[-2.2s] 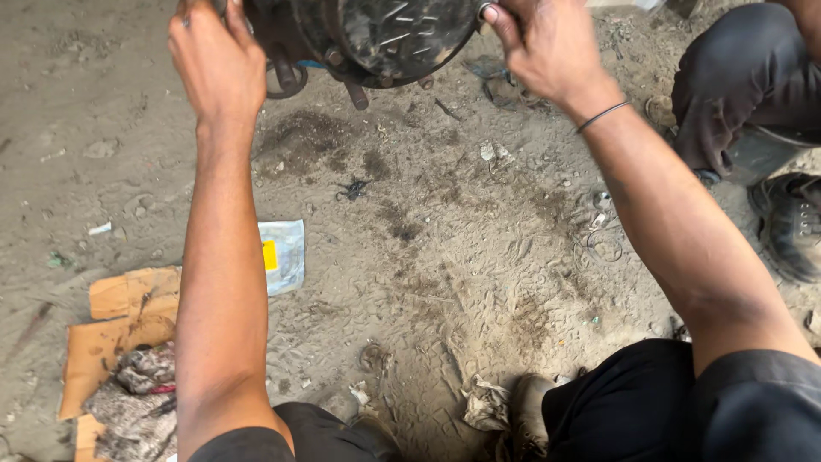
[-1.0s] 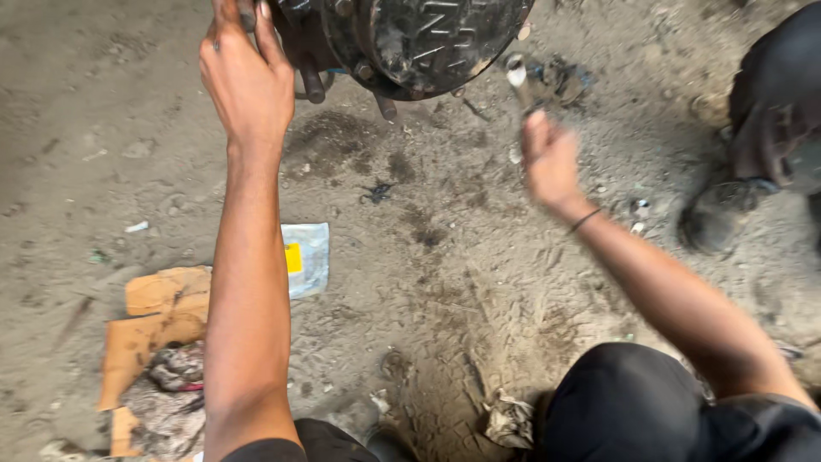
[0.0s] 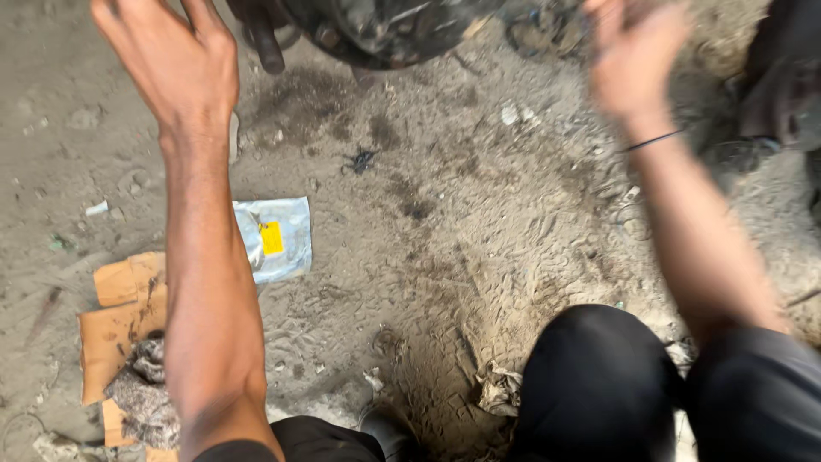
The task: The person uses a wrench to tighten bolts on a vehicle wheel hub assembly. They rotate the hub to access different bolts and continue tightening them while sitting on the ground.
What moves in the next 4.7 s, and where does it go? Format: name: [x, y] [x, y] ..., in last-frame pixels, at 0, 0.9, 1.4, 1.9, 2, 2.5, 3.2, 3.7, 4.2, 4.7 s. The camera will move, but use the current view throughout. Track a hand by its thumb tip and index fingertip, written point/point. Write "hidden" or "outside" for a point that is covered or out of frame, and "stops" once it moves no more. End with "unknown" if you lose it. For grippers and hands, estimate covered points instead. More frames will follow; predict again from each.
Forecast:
silver ring wrench: hidden outside outside [596, 14] [589, 23] [608, 1] outside outside outside outside
right hand: outside/[593, 9] outside outside [604, 34]/[614, 64] [589, 32]/[601, 66] outside outside outside outside outside

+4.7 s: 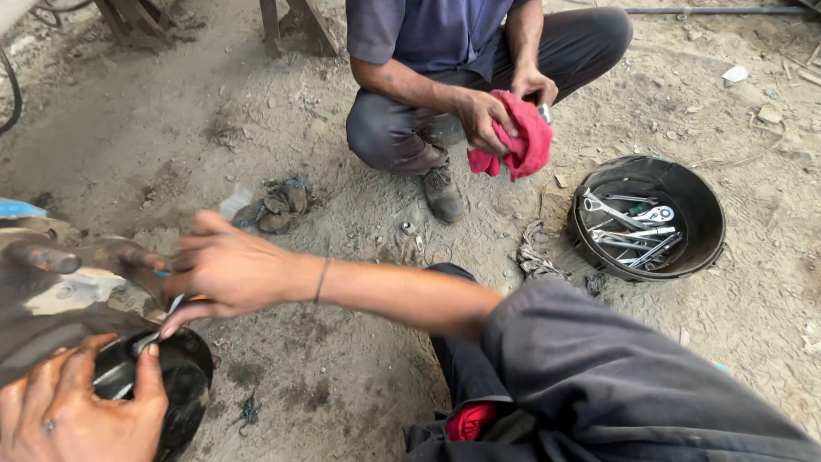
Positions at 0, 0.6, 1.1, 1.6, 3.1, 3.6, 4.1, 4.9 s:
silver ring wrench: [190, 280] [180, 267] [188, 275] [221, 303] hidden hidden [182, 276] [210, 302]
right hand: [183, 342]/[188, 306] [188, 337]/[191, 296] [196, 330]/[198, 290] [194, 336]/[218, 314] unknown

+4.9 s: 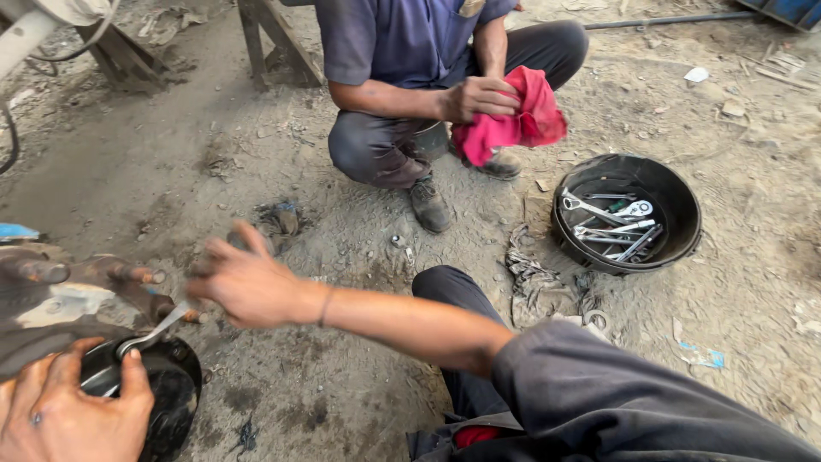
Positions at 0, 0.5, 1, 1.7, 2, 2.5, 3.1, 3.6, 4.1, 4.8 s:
silver ring wrench: [196, 302] [166, 276] [208, 316] [207, 329] [198, 357] [196, 314] [186, 289] [193, 303] [207, 331] [216, 296]
left hand: [115, 375]/[93, 370] [122, 370]/[95, 366] [128, 364]/[94, 361] [139, 369]/[116, 367] [136, 365]/[106, 368] [122, 375]/[107, 369] [122, 379]/[102, 370] [124, 375]/[98, 369] [120, 374]/[89, 374] [124, 365]/[74, 361]
right hand: [233, 307]/[199, 304] [197, 283]/[162, 281] [255, 314]/[218, 312] [235, 326]/[221, 334] [235, 361]/[203, 373] [243, 314]/[203, 311] [227, 286]/[182, 284] [240, 283]/[197, 287] [251, 337]/[211, 339] [257, 314]/[223, 311]

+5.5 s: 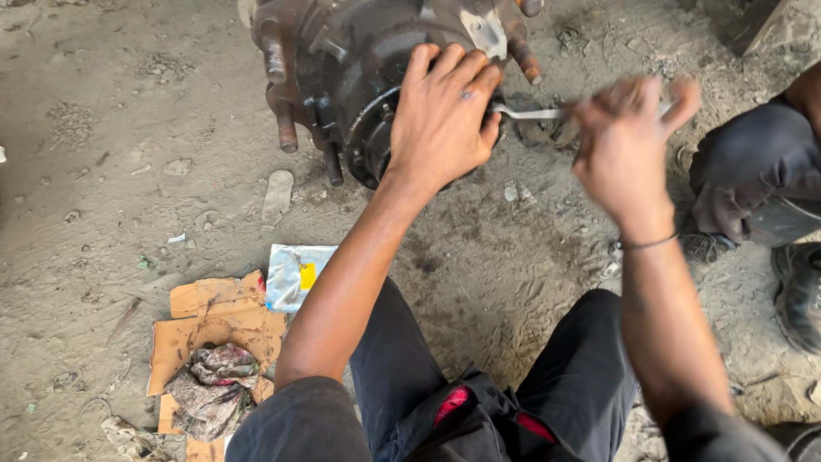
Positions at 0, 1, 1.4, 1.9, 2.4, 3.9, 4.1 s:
silver ring wrench: [571, 113] [490, 169] [588, 96] [566, 124] [504, 161] [572, 113] [586, 105]
right hand: [593, 146]/[568, 134] [505, 191]/[487, 176] [604, 128]/[579, 116] [585, 152]/[558, 138] [518, 182]/[497, 170] [593, 147]/[569, 129] [601, 127]/[574, 112]

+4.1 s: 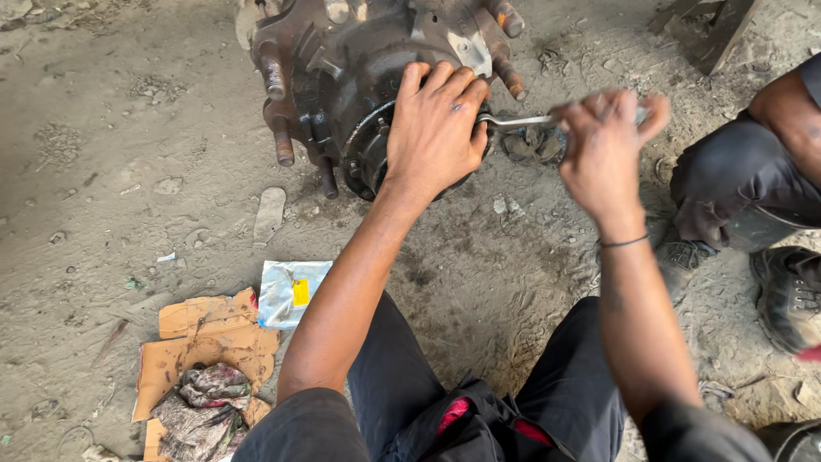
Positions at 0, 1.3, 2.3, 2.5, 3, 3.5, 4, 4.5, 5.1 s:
silver ring wrench: [564, 118] [565, 114] [528, 162] [568, 102] [566, 102] [484, 172] [582, 89] [582, 105] [483, 175]
right hand: [579, 137]/[554, 124] [577, 132]/[556, 125] [540, 184]/[521, 167] [595, 122]/[564, 117] [572, 99]/[566, 99] [491, 172]/[486, 188] [563, 105]/[600, 97] [559, 120]/[601, 112] [486, 182]/[478, 206]

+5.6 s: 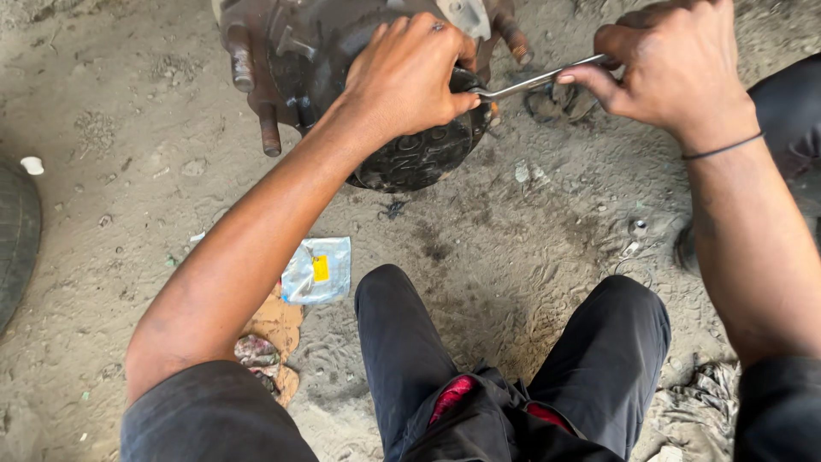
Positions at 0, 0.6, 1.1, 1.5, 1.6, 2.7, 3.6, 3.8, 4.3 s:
silver ring wrench: [584, 65] [575, 86] [563, 114] [480, 136] [490, 154] [519, 34] [515, 70] [467, 134] [506, 61]
left hand: [470, 107]/[461, 65] [481, 91]/[472, 61] [475, 104]/[468, 68] [475, 87]/[463, 61] [477, 101]/[461, 66] [424, 104]/[415, 56] [424, 99]/[416, 53] [428, 106]/[414, 56] [429, 100]/[418, 51]
right hand: [566, 86]/[623, 77] [568, 97]/[602, 94] [653, 79]/[669, 61] [524, 212]/[523, 213] [523, 188]/[516, 187] [491, 72]/[547, 34] [480, 91]/[530, 63] [479, 121]/[480, 152] [482, 56]/[523, 51]

